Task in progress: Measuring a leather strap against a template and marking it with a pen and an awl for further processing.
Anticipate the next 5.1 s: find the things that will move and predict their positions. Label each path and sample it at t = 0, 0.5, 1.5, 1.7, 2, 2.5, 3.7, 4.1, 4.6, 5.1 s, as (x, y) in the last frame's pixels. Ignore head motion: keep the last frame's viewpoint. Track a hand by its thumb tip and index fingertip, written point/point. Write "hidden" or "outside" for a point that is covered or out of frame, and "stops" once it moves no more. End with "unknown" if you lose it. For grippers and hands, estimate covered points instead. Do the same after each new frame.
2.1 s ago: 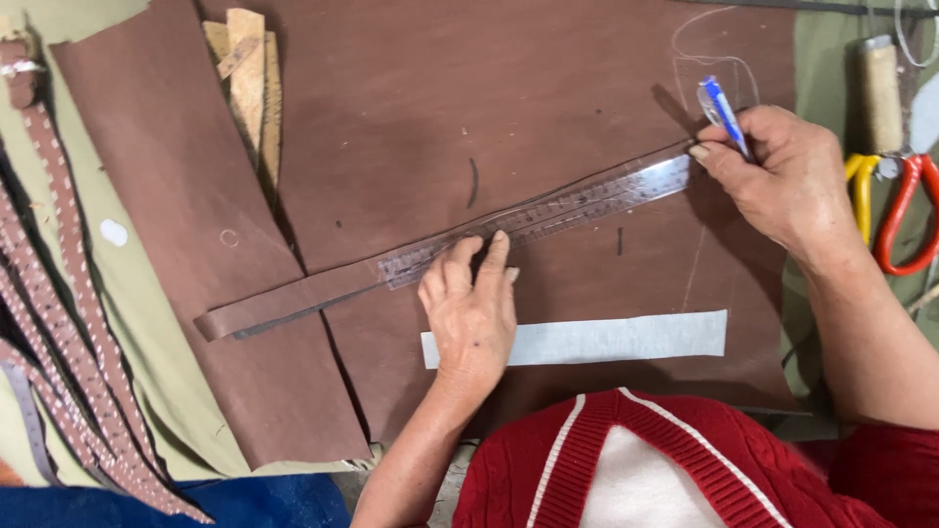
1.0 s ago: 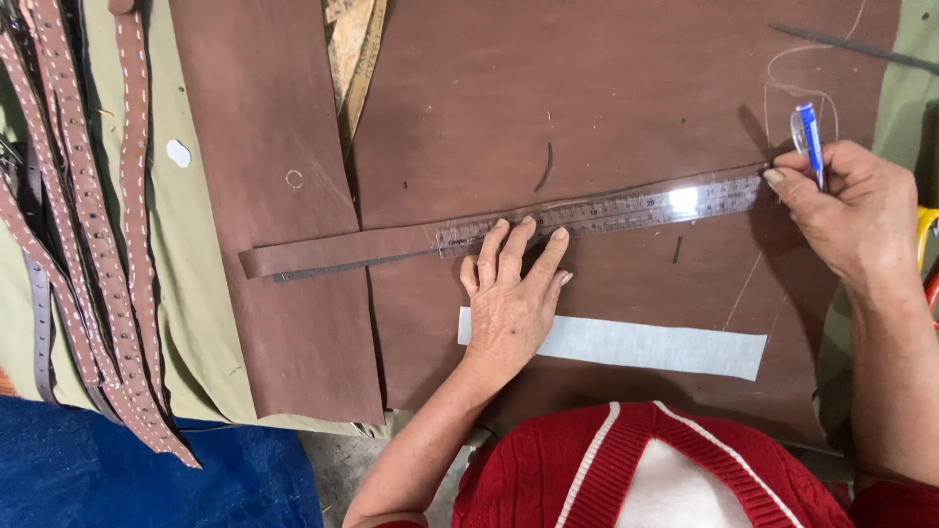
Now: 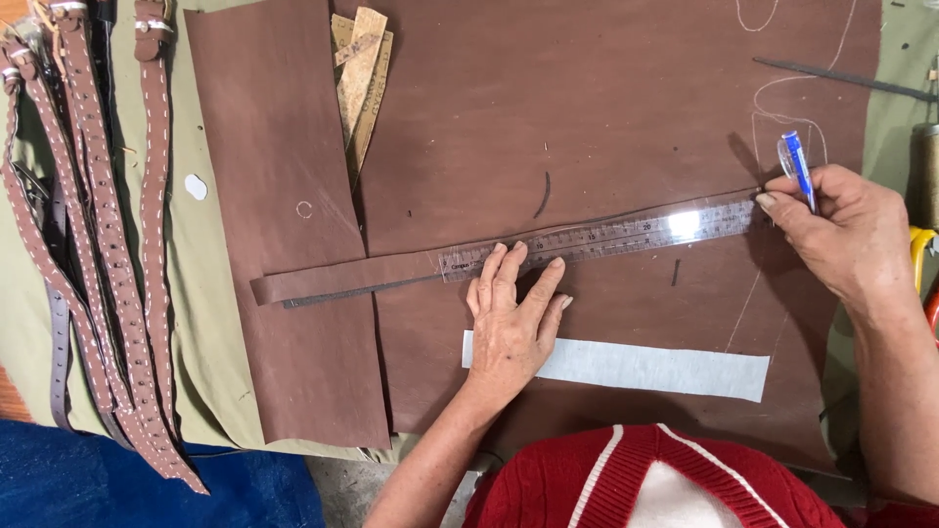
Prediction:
blue pen: (800, 170) (800, 173) (800, 155) (742, 188) (527, 224) (525, 231) (532, 239) (518, 232) stops
left hand: (563, 296)/(559, 265) (563, 294)/(555, 263) (562, 291)/(551, 262) (563, 294)/(551, 262) (560, 295)/(550, 270) (557, 298)/(547, 277) (559, 300)/(548, 278) stops
right hand: (766, 197)/(772, 191) (767, 197)/(773, 191) (778, 180)/(781, 178) (700, 196)/(674, 197) (507, 230)/(497, 223) (506, 232)/(493, 220) (512, 242)/(506, 227) (497, 233)/(489, 235) (487, 237)/(481, 237) (490, 236)/(485, 236)

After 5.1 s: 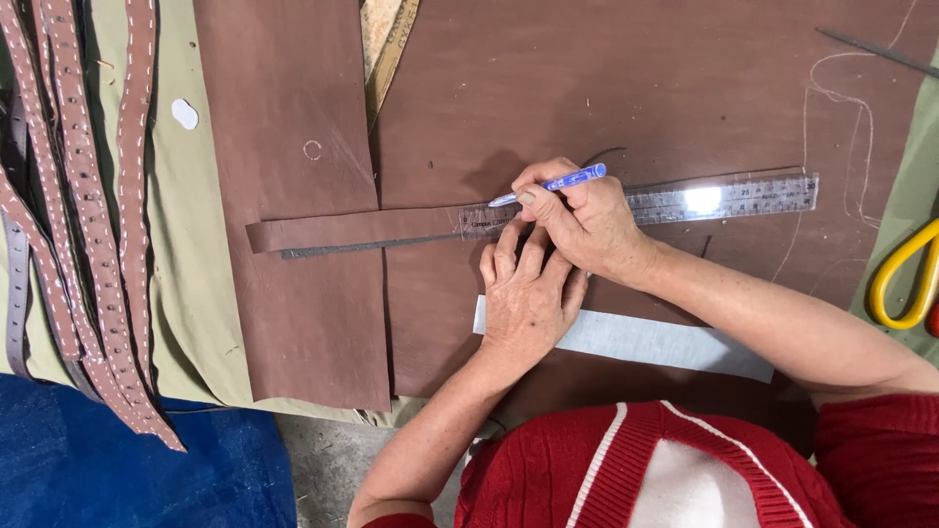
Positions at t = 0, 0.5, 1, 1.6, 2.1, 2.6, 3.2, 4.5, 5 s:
clear plastic ruler: (640, 207) (662, 203) (649, 206) (646, 207) (632, 204) (633, 203) (642, 204) (682, 223) (681, 231)
blue pen: (547, 186) (585, 181) (637, 170) (708, 168) (789, 157) (841, 150) outside (811, 196) (811, 195)
left hand: (581, 263)/(572, 247) (587, 263)/(580, 231) (588, 264)/(586, 226) (588, 261)/(586, 226) (588, 261)/(586, 225) (589, 259)/(584, 224) (590, 260)/(586, 224) (579, 268)/(578, 241) (581, 278)/(583, 263)
right hand: (523, 188)/(517, 188) (556, 186)/(552, 185) (608, 172)/(604, 175) (675, 171)/(671, 171) (750, 156)/(747, 161) (806, 152)/(793, 157) outside (784, 226)/(804, 181) (777, 225)/(803, 180)

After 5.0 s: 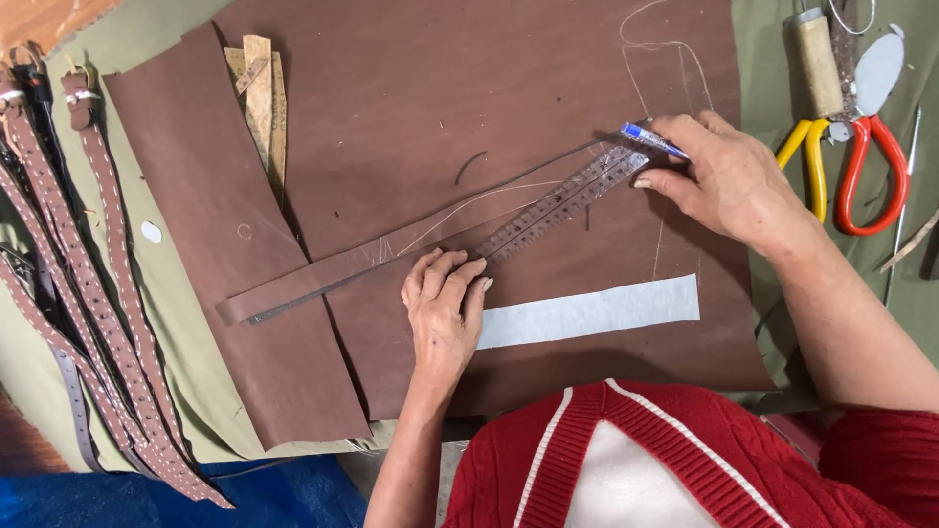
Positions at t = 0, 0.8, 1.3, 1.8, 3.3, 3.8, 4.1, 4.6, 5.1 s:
clear plastic ruler: (543, 214) (543, 209) (556, 242) (540, 253) (546, 240) stops
blue pen: (660, 144) (651, 144) (689, 147) (673, 140) outside outside (554, 38) (566, 24) (563, 26)
brown leather strap with black backing: (418, 236) (418, 236) (418, 236) (445, 227) (502, 140) (494, 160) (487, 169) (497, 168) (504, 175)
left hand: (484, 278)/(480, 264) (484, 280)/(480, 270) (470, 288)/(464, 277) (434, 250)/(412, 227) (490, 99)/(497, 66) (487, 88)/(483, 47) (474, 75)/(476, 55) (481, 76)/(479, 46) (496, 89)/(507, 56)
right hand: (642, 180)/(649, 133) (640, 169)/(640, 91) (660, 183)/(667, 168) (651, 181)/(659, 146) (556, 20)/outside (529, 32)/(552, 13) (513, 81)/(525, 61) (514, 44)/(521, 39) (519, 48)/(536, 43)

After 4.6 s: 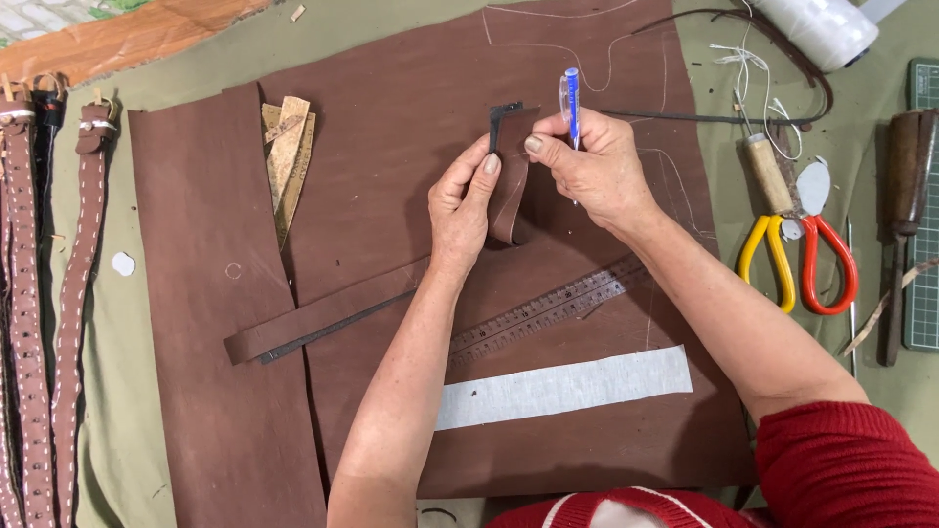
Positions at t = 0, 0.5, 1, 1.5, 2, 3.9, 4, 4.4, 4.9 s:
blue pen: (572, 126) (572, 126) (725, 59) (743, 55) (716, 98) hidden (798, 66) (602, 80) (556, 137)
brown leather strap with black backing: (502, 238) (509, 243) (551, 198) (551, 195) (561, 197) (548, 131) (541, 127) (496, 150) (461, 124)
left hand: (497, 156)/(498, 134) (511, 168)/(520, 145) (554, 202)/(555, 190) (558, 213)/(540, 202) (561, 218)/(549, 206) (400, 230)/(398, 205) (423, 218)/(418, 205) (503, 191)/(513, 170) (446, 147)/(440, 139)
right hand: (529, 135)/(533, 133) (534, 138)/(548, 135) (685, 21)/(714, 28) (714, 5)/(756, 39) (720, 23)/(778, 38) unknown

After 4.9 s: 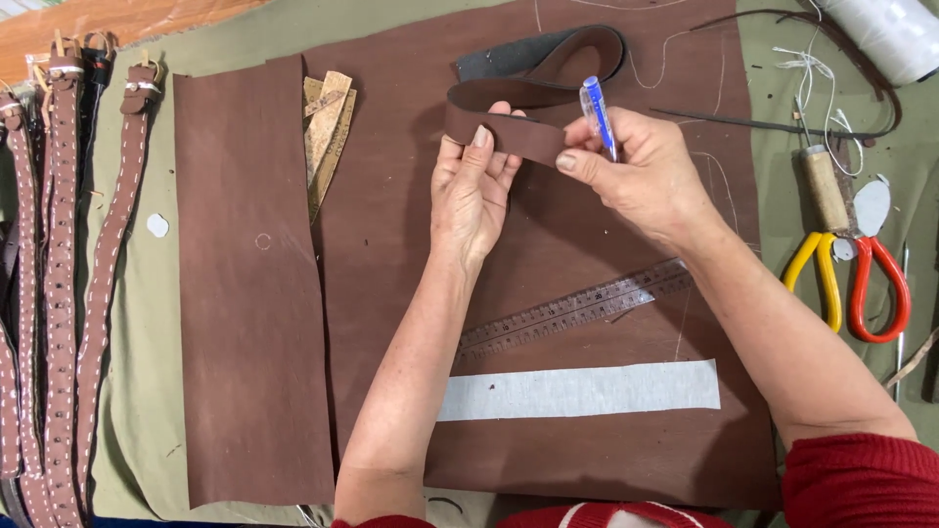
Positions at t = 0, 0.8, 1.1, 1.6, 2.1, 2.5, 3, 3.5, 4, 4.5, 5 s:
blue pen: (602, 125) (618, 123) (682, 145) (770, 195) (791, 194) (782, 193) (659, 232) (631, 239) (637, 238) (638, 235) (759, 207)
brown leather strap with black backing: (506, 103) (504, 123) (447, 157) (495, 246) (524, 261) (531, 262) (536, 259) (539, 256) (550, 254) (556, 251) (525, 258)
awl with wooden handle: (825, 188) (825, 188) (825, 188) (825, 188) (805, 171) (802, 176) (869, 136) stops
left hand: (486, 127)/(480, 119) (470, 130)/(467, 100) (339, 127)/(337, 104) (312, 238)/(314, 230) (295, 261)/(286, 254) (297, 264)/(281, 249) (528, 279)/(519, 234) (531, 261)/(528, 237) (501, 275)/(493, 246) (382, 281)/(374, 258) (485, 352)/(466, 310)
right hand: (559, 152)/(566, 131) (572, 141)/(576, 130) (637, 157)/(643, 152) (725, 216)/(728, 215) (743, 210)/(751, 214) (746, 218)/(764, 221) (647, 253)/(646, 214) (627, 253)/(621, 223) (635, 255)/(624, 222) (634, 255)/(624, 223) (741, 212)/(748, 192)

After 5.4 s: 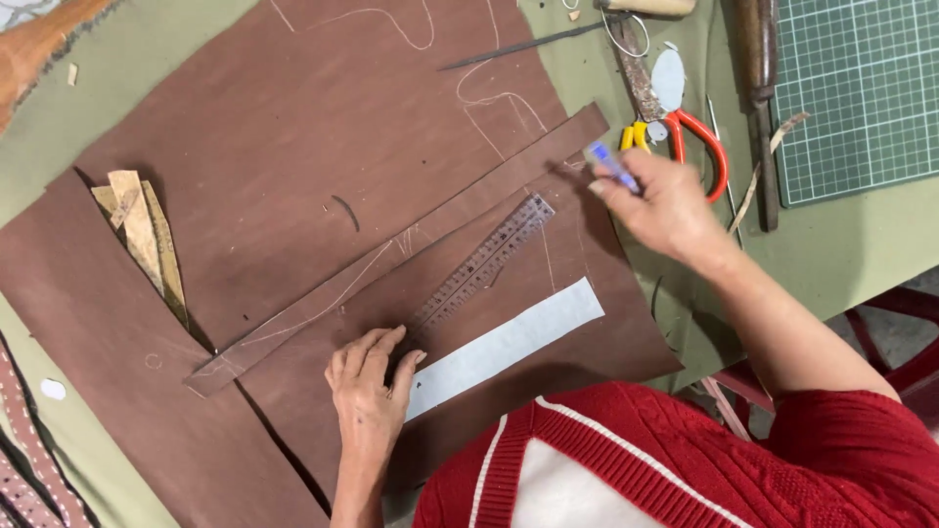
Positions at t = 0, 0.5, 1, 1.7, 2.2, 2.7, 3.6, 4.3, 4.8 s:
clear plastic ruler: (469, 279) (498, 263) (507, 186) (504, 193) stops
blue pen: (616, 169) (629, 168) (658, 99) (626, 102) (623, 107) (613, 114) (621, 109) stops
left hand: (418, 353)/(401, 330) (421, 339)/(419, 321) (441, 233)/(443, 213) (445, 233)/(450, 218) (447, 236)/(449, 220) (447, 236)/(449, 219) (424, 265)/(408, 241) (400, 270)/(390, 257) (435, 280)/(438, 243)
right hand: (597, 188)/(604, 185) (604, 193)/(589, 187) (620, 120)/(623, 108) (610, 127)/(606, 113) (608, 129)/(604, 113) (597, 138)/(600, 119) (598, 134)/(607, 124) stops

